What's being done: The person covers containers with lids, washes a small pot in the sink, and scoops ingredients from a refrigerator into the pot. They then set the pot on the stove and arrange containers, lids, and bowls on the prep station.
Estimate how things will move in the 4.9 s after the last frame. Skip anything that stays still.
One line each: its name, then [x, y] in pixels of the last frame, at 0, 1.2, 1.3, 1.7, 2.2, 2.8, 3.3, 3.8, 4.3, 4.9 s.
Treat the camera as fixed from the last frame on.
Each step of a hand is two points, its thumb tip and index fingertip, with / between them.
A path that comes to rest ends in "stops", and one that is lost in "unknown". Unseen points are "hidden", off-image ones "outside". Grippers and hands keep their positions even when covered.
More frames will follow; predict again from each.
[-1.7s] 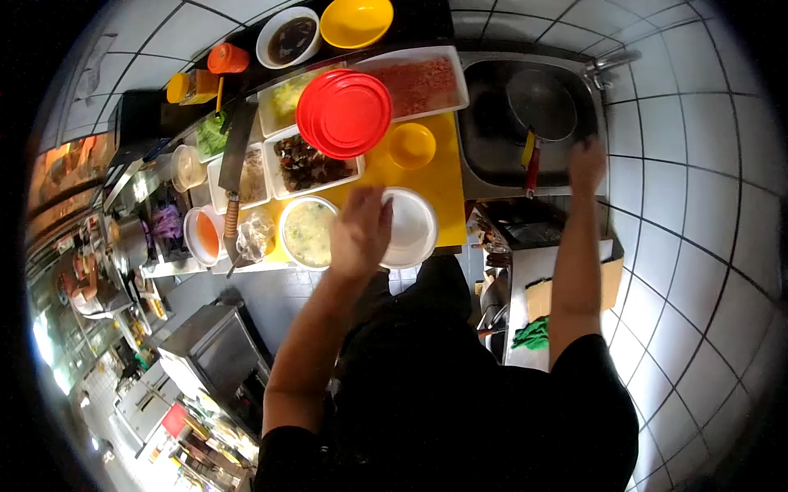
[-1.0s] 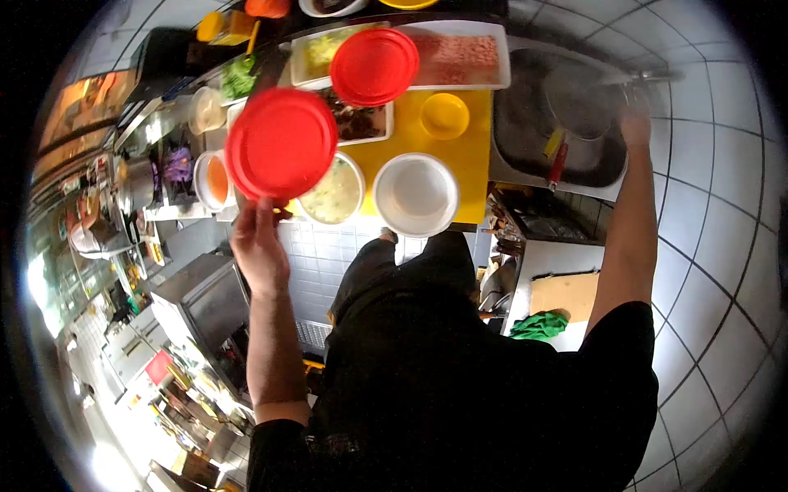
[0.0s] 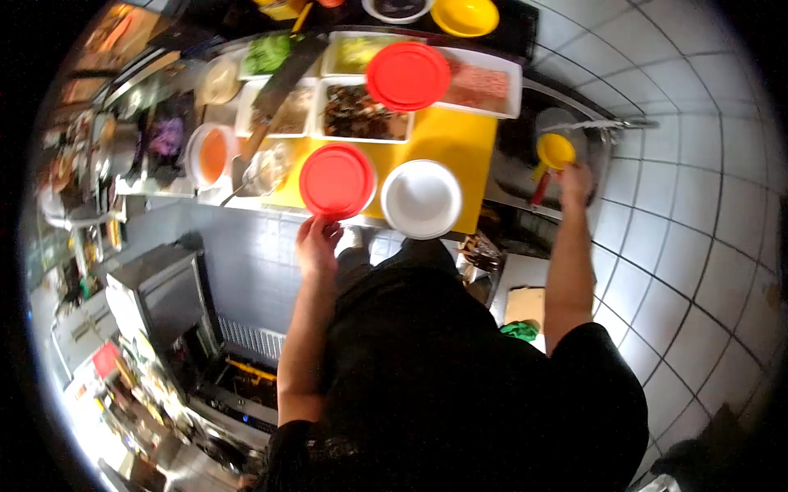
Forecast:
red plastic lid: [336, 182] [333, 186] [330, 186] [352, 179] [355, 186] [346, 185] [341, 185] [331, 183] [331, 187] [275, 223]
white takeout bowl of soup: [341, 184] [341, 184] [335, 187] [355, 182] [357, 186] [350, 186] [345, 188] [333, 187] [334, 190] [285, 225]
white paper order ticket: hidden hidden hidden hidden hidden hidden hidden [318, 187] [325, 192] [266, 229]
black gas valve lever: hidden hidden hidden [184, 208] [181, 201] [118, 198] hidden hidden hidden hidden
left hand: [319, 216]/[321, 215] [311, 210]/[308, 202] [309, 206]/[307, 198] [226, 221]/[234, 221] [188, 186]/[191, 187] [133, 202]/[116, 200] unknown
right hand: [561, 161]/[561, 166] [371, 180]/[377, 174] [366, 181]/[367, 180] [380, 183]/[384, 177] [375, 174]/[384, 170] [381, 187]/[381, 185] [374, 166]/[381, 165] [362, 165]/[365, 165] [357, 158]/[364, 158] [300, 185]/[308, 182]

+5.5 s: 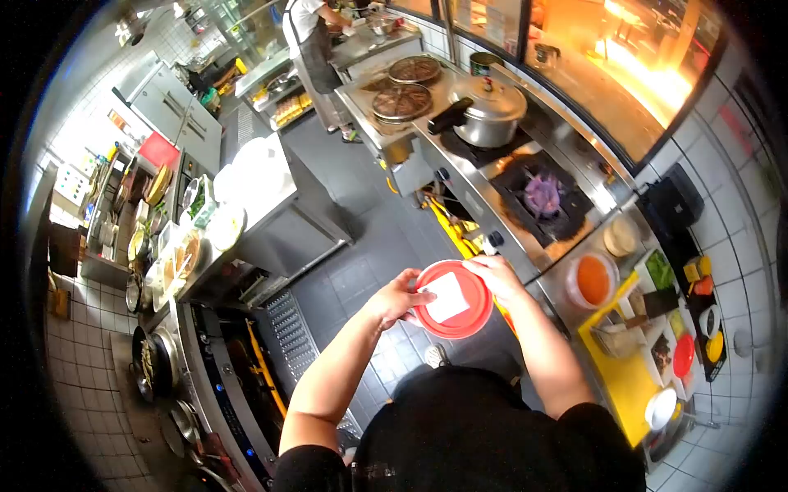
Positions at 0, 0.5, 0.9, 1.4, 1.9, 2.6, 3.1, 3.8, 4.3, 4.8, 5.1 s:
red plastic lid: [452, 300] [330, 148] [330, 80] [345, 55] [351, 50] [357, 34] [357, 34] hidden hidden hidden hidden
white takeout bowl of soup: [448, 300] [330, 151] [330, 83] [345, 57] [350, 50] hidden hidden hidden hidden hidden hidden
white paper order ticket: [445, 298] [322, 146] [325, 79] [343, 57] [349, 50] [366, 42] hidden hidden hidden hidden hidden
small metal tin with plastic bag: [613, 335] [613, 335] [613, 335] [613, 335] [613, 335] [613, 335] [613, 335] [613, 335] [613, 335] [613, 337] [621, 370]
left hand: [435, 294]/[428, 279] [313, 149]/[313, 144] [318, 81]/[317, 81] [337, 56]/[336, 57] [345, 49]/[343, 51] [350, 43]/[354, 46] [345, 67]/[340, 65] [422, 186]/[439, 181] [577, 356]/[585, 356] [601, 349]/[601, 346] [609, 384]/[611, 383]
right hand: [466, 263]/[461, 266] [340, 125]/[343, 129] [343, 69]/[342, 70] [353, 55]/[357, 53] [360, 50]/[361, 50] [340, 43]/[344, 43] [378, 218]/[385, 217] [381, 320]/[389, 340] [497, 430]/[505, 443] [504, 475]/[504, 478] [541, 488]/[546, 487]

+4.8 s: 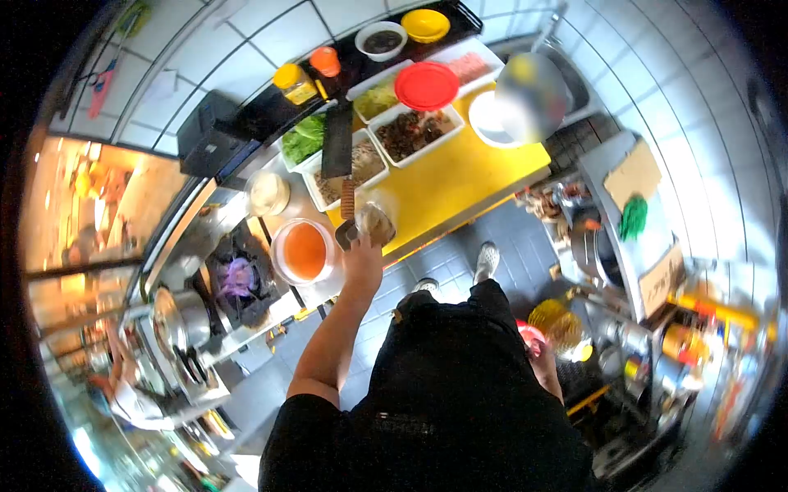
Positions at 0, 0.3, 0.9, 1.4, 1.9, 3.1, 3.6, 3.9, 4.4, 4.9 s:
small yellow bowl: [518, 69] [518, 69] [518, 69] [518, 69] [514, 79] [521, 64] [527, 64] [527, 53] [452, 15] [453, 23]
small metal tin with plastic bag: [367, 226] [403, 231] [249, 115] [294, 58] hidden [340, 25] [340, 25] [340, 25] hidden hidden
left hand: [374, 254]/[372, 252] [412, 262]/[414, 255] [268, 122]/[262, 123] [304, 75]/[294, 72] [507, 110]/[503, 100] [516, 53]/[518, 61] [538, 49]/[533, 56] [539, 50]/[533, 47] [486, 15]/outside [540, 69]/[530, 68]
right hand: [525, 348]/[534, 340] [564, 295]/[567, 283] [564, 212]/[566, 193] [569, 92]/[567, 91] [518, 76]/[518, 75] [528, 53]/[524, 55] [524, 62]/[524, 62] [527, 68]/[526, 67] [497, 105]/[496, 106] [530, 53]/[532, 53]

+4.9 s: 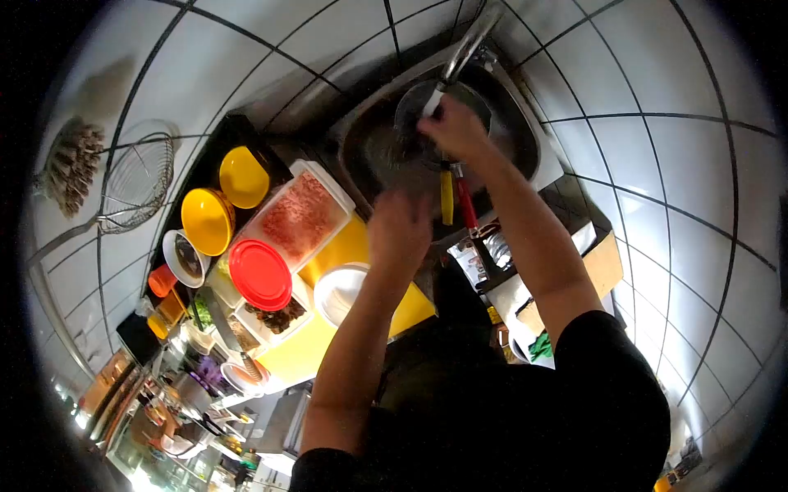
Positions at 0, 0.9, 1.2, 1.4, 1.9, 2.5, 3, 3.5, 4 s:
small steel pot with red handle: [442, 121] [442, 121] [442, 121] [442, 121] [463, 130] [453, 125] [449, 142] [426, 158] [433, 156]
steel ladle with yellow handle: [445, 170] [422, 166] [405, 175] [396, 193] [418, 177] [418, 173] [397, 174] [380, 172] [384, 176]
left hand: [422, 199]/[404, 193] [424, 196]/[424, 210] [391, 212]/[387, 201] [402, 233]/[391, 215] [439, 195]/[426, 204] [442, 185]/[432, 204] [419, 197]/[399, 210] [395, 204]/[373, 212] [404, 205]/[382, 215]
right hand: [420, 127]/[429, 115] [435, 114]/[443, 118] [434, 132]/[429, 122] [439, 122]/[438, 108] [427, 143]/[437, 139] [429, 117]/[444, 109] [456, 172]/[456, 171] [433, 152]/[417, 143] [409, 160]/[404, 157]

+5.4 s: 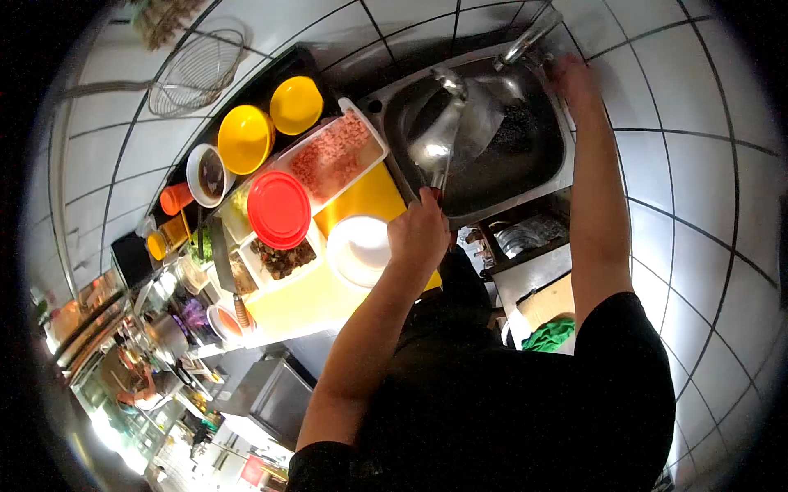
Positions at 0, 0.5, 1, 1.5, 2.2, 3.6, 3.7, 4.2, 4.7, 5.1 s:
small steel pot with red handle: [457, 129] [457, 143] [274, 346] [305, 345] [314, 324] [254, 356] [252, 353] [210, 350] [205, 404] [205, 421]
steel ladle with yellow handle: [448, 154] [453, 173] [254, 389] [267, 417] [315, 360] [254, 389] [251, 387] [218, 388] [212, 420] [210, 431]
chrome faucet: [529, 41] [514, 58] [514, 58] [514, 58] [514, 58] [514, 58] [514, 58] hidden hidden hidden
black gas valve lever: hidden hidden [265, 325] [265, 325] [265, 325] [248, 329] [248, 328] [247, 346] hidden hidden
left hand: [440, 216]/[425, 198] [437, 247]/[421, 210] [317, 423]/[286, 402] [288, 435]/[279, 429] [271, 360]/[271, 356] [248, 328]/[246, 327] [248, 327]/[247, 326] [268, 361]/[264, 359] [309, 415]/[313, 416] [281, 436]/[285, 436]
right hand: [557, 63]/[552, 59] [541, 159]/[545, 122] [304, 411]/[291, 393] [332, 401]/[348, 405] [341, 388]/[346, 390] [282, 425]/[281, 422] [280, 424]/[279, 421] [237, 413]/[237, 413] [219, 424]/[218, 424] [216, 431]/[216, 431]

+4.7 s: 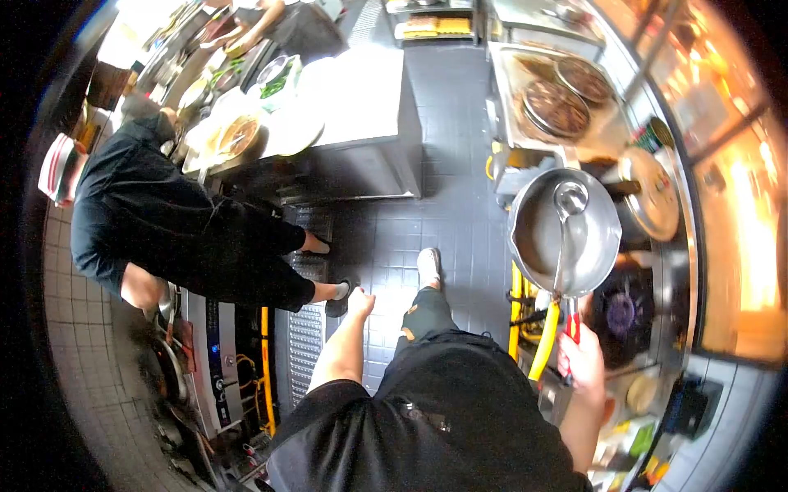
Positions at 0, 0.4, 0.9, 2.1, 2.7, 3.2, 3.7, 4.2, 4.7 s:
small steel pot with red handle: [564, 231] [462, 79] [440, 36] [441, 38] [426, 34] [376, 11] outside outside outside
steel ladle with yellow handle: [559, 277] [465, 102] [448, 48] [454, 44] [439, 39] [391, 13] outside outside outside
white rectangular takeout container: hidden [316, 76] [316, 76] [316, 76] [316, 76] [311, 78] [305, 50] [306, 32] hidden
left hand: [372, 296]/[362, 290] [338, 198]/[332, 199] [321, 95]/[316, 97] [376, 89]/[369, 86] [363, 69]/[359, 61] [321, 85]/[322, 87] [324, 54]/[315, 50] [353, 21]/[346, 19] [357, 41]/[354, 47]
right hand: [560, 336]/[563, 338] [473, 142]/[475, 146] [462, 64]/[466, 66] [476, 46]/[481, 45] [465, 38]/[469, 37] [414, 9]/[417, 8] outside outside outside

